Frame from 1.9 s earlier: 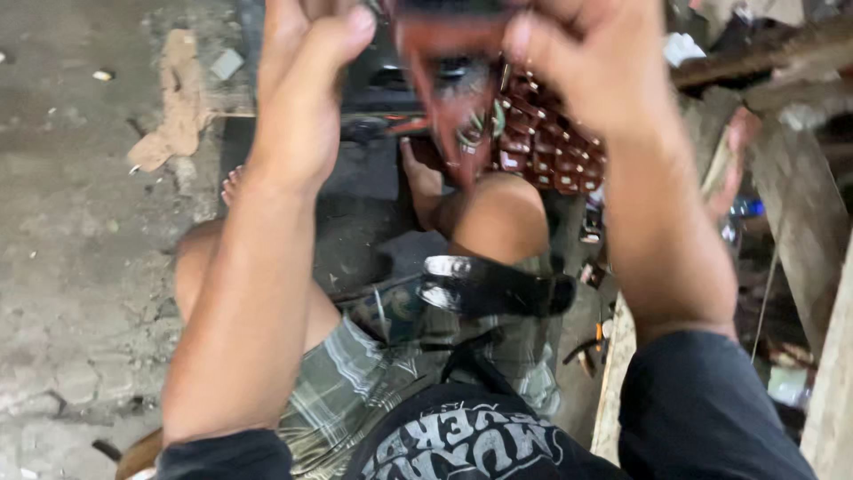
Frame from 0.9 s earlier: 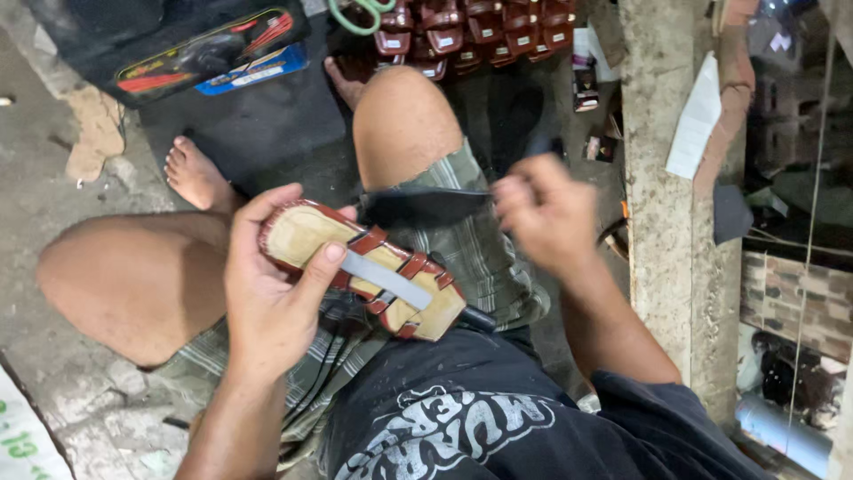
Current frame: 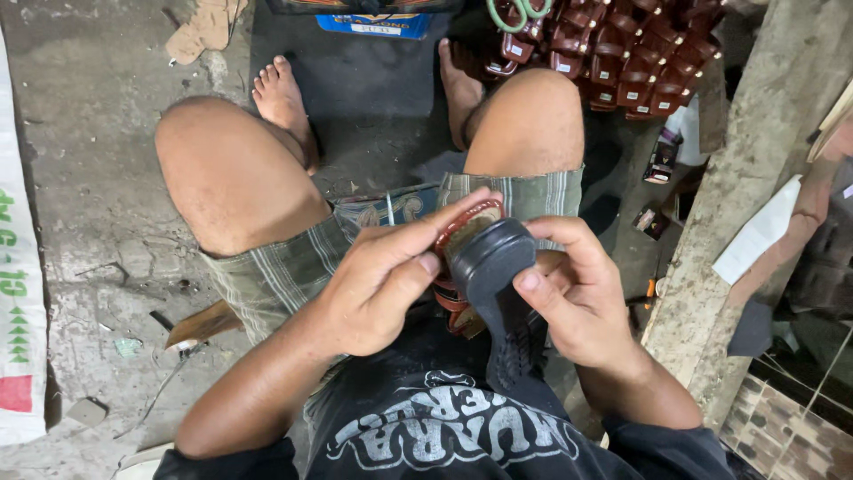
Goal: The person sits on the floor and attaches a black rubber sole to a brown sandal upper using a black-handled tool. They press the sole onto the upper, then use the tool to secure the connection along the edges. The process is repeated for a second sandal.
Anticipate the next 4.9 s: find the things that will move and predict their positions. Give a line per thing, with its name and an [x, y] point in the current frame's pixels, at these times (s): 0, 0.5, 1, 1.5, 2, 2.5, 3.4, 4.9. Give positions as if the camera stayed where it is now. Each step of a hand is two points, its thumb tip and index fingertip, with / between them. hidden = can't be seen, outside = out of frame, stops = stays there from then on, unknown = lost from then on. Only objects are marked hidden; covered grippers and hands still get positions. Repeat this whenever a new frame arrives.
brown strapped sandal upper: [464, 240] [463, 236] [467, 225] [456, 210] [503, 200] [489, 214] [496, 255] [444, 240]
black rubber sole: [504, 296] [502, 301] [446, 296] [419, 278] [513, 242] [515, 250] [520, 302] [427, 219]
left hand: [430, 259]/[474, 194] [446, 266]/[481, 191] [470, 260]/[467, 205] [396, 221]/[389, 170] [467, 303]/[446, 239] [475, 271]/[437, 217] [491, 283]/[503, 259] [346, 176]/[332, 158]
right hand: [521, 275]/[526, 233] [511, 278]/[517, 234] [497, 277]/[501, 230] [509, 327]/[508, 271] [569, 208]/[574, 199] [544, 228]/[556, 217] [513, 311]/[531, 281] [515, 244]/[535, 201]

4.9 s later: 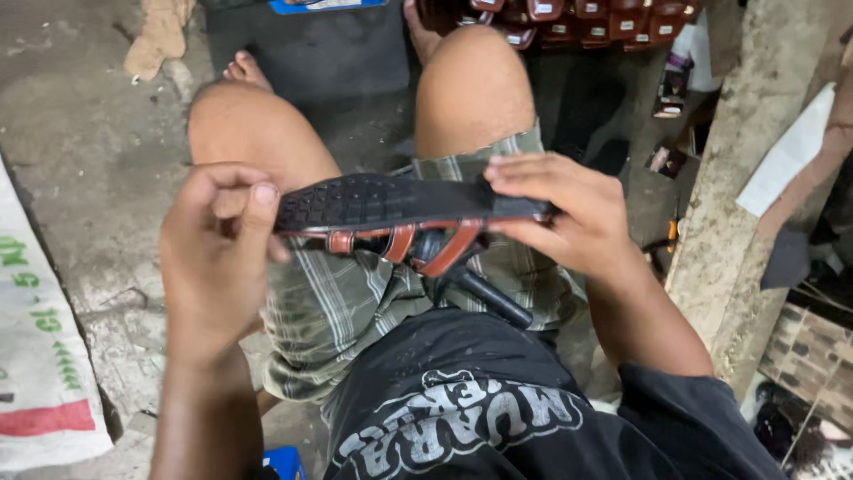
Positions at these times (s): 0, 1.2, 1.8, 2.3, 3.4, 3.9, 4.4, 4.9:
brown strapped sandal upper: [400, 240] [436, 213] [587, 337] [550, 245] [525, 187] [473, 225] [446, 227] [408, 138]
black rubber sole: [407, 203] [463, 187] [567, 247] [492, 243] [450, 201] [424, 224] [426, 201] hidden
left hand: [277, 191]/[259, 173] [464, 210]/[443, 198] [588, 322]/[590, 249] [457, 374]/[428, 303] [397, 307]/[402, 273] [382, 334]/[378, 282] [365, 285]/[337, 220] [338, 254]/[344, 181]
right hand: [485, 228]/[497, 179] [518, 220]/[514, 184] [660, 379]/[667, 307] [489, 390]/[468, 333] [426, 291]/[434, 273] [435, 281]/[444, 266] [451, 370]/[469, 345] [443, 230]/[430, 183]

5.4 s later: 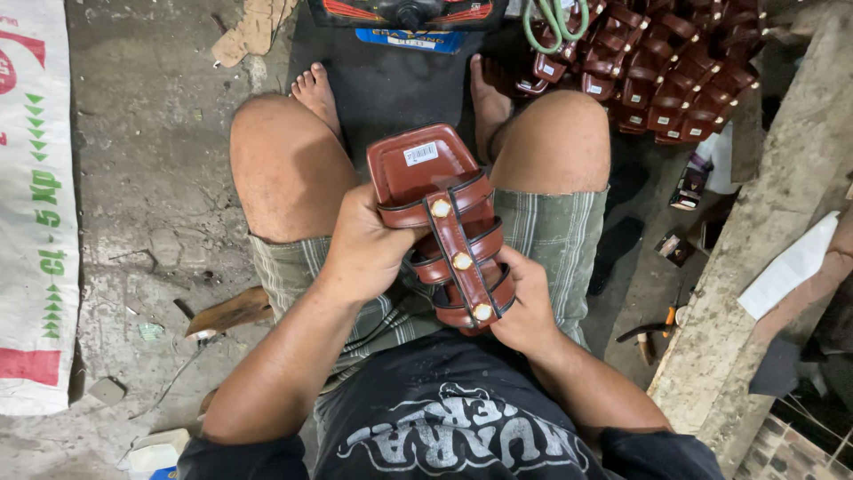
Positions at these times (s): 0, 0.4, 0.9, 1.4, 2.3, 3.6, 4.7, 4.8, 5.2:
brown strapped sandal upper: [443, 227] [443, 242] [445, 226] [418, 260] [433, 262] [421, 267] [424, 281] [424, 279] [441, 254]
black rubber sole: hidden hidden [475, 201] [443, 250] [455, 264] [450, 269] [461, 281] [461, 278] [475, 252]
black-handled tool: hidden hidden hidden [503, 301] [520, 363] [524, 307] [544, 311] [545, 308] [564, 291]
left hand: [434, 215]/[441, 188] [394, 237]/[417, 155] [431, 202]/[380, 105] [431, 273]/[396, 150] [441, 347]/[442, 202] [446, 314]/[437, 206] [437, 306]/[450, 216] [444, 308]/[459, 214] [468, 275]/[457, 158]
right hand: [465, 282]/[463, 256] [467, 287]/[465, 264] [479, 292]/[481, 248] [506, 340]/[499, 291] [480, 358]/[488, 353] [474, 329]/[474, 315] [493, 321]/[502, 307] [494, 323]/[500, 307] [496, 297]/[500, 277]

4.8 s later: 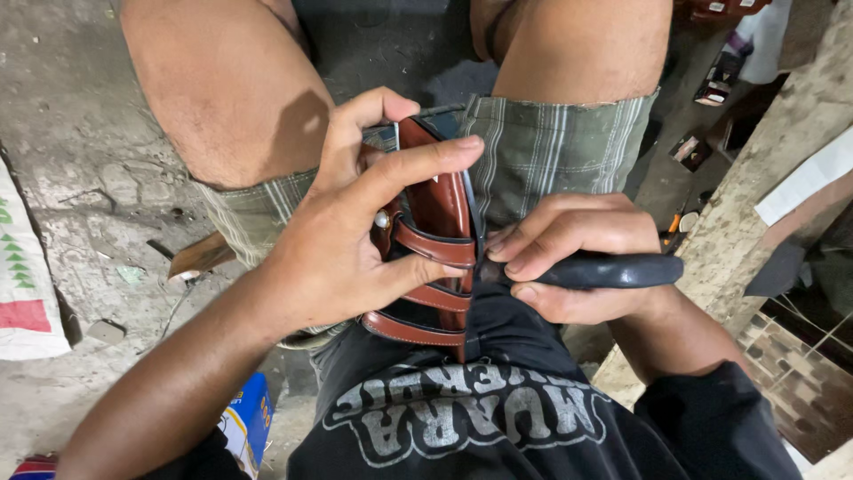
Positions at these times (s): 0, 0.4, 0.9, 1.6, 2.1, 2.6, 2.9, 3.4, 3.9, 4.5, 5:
brown strapped sandal upper: [426, 243] [450, 215] [454, 215] [473, 232] [461, 225] [463, 204] [476, 220] [451, 232] [430, 252] [409, 242] [433, 252]
black rubber sole: [476, 240] [498, 210] [495, 209] [514, 215] [503, 221] [502, 199] [527, 200] [486, 233] [480, 273] [441, 214] [413, 172]
black-handled tool: [584, 271] [618, 257] [599, 261] [640, 265] [638, 169] [601, 243] [671, 195] [597, 279] [572, 297] [567, 313] [576, 314]
left hand: [454, 273]/[473, 153] [485, 236]/[473, 66] [481, 258]/[469, 146] [509, 249]/[517, 175] [500, 181]/[503, 139] [487, 229]/[491, 103] [508, 185]/[511, 110] [478, 290]/[516, 165] [471, 307]/[497, 243] [472, 334]/[498, 294] [468, 341]/[468, 290]
right hand: [516, 288]/[525, 269] [523, 264]/[530, 239] [525, 269]/[533, 251] [559, 270]/[568, 253] [550, 195]/[553, 176] [532, 238]/[540, 220] [589, 215]/[593, 187] [524, 287]/[532, 272] [511, 307]/[519, 295] [507, 327]/[514, 317] [511, 343]/[511, 328]

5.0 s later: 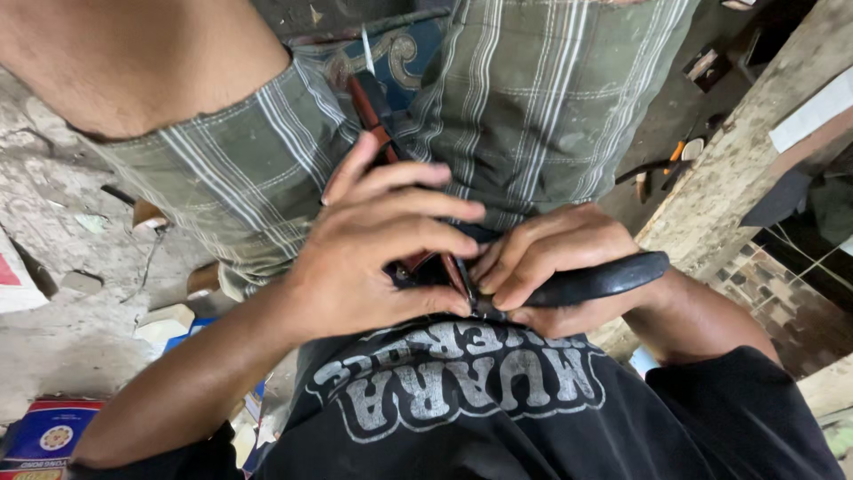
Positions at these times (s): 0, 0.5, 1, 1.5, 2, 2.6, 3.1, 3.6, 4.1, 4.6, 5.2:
brown strapped sandal upper: [413, 213] [399, 192] [403, 192] [404, 189] [438, 212] [416, 192] [429, 206] [432, 210] [458, 237] [460, 244] [457, 244]
black rubber sole: [384, 113] [406, 174] [418, 180] [416, 171] [472, 208] [448, 185] [459, 157] [461, 172] [474, 187] [481, 198] [482, 208]
black-handled tool: [580, 284] [554, 259] [547, 256] [571, 298] [559, 284] [566, 289] [576, 283] [568, 266] [576, 245] [602, 241] [612, 227]
left hand: [456, 315]/[455, 257] [460, 336]/[481, 209] [458, 307]/[490, 235] [465, 333]/[482, 264] [477, 248]/[434, 144] [443, 306]/[444, 148] [453, 316]/[470, 190] [458, 305]/[476, 223] [440, 255]/[464, 52] [454, 262]/[477, 105] [451, 230]/[450, 86]
right hand: [504, 317]/[505, 301] [488, 294]/[483, 275] [496, 295]/[491, 279] [514, 323]/[517, 305] [490, 267]/[515, 237] [508, 305]/[514, 288] [505, 313]/[512, 296] [499, 299]/[507, 283] [526, 277]/[527, 259] [516, 282]/[525, 267] [515, 264]/[525, 244]

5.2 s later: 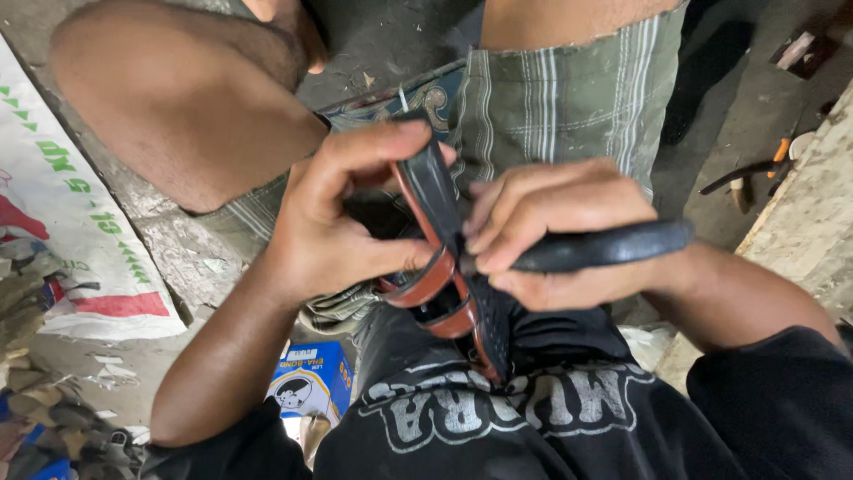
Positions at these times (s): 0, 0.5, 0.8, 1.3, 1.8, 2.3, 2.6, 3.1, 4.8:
brown strapped sandal upper: [433, 273] [441, 277] [447, 276] [605, 186] [514, 162] [531, 171] [644, 56] [548, 129] hidden
black rubber sole: [453, 240] [472, 253] [480, 252] [526, 177] [563, 117] [535, 109] hidden hidden hidden
black-handled tool: [580, 249] [580, 236] [602, 218] [599, 227] [597, 233] [597, 233] [597, 233] [597, 233] hidden
left hand: [434, 260]/[405, 145] [442, 257]/[425, 164] [445, 259]/[440, 162] [530, 223]/[615, 169] [440, 181]/[452, 123] [475, 167]/[484, 129] [433, 106]/[439, 44] [496, 36]/outside [151, 40]/[139, 26]
right hand: [491, 288]/[494, 270] [501, 268]/[505, 250] [523, 267]/[518, 245] [630, 256]/[655, 129] [626, 180]/[626, 148] [586, 162]/[585, 175] [698, 128]/[673, 132] [566, 141]/[558, 154] unknown

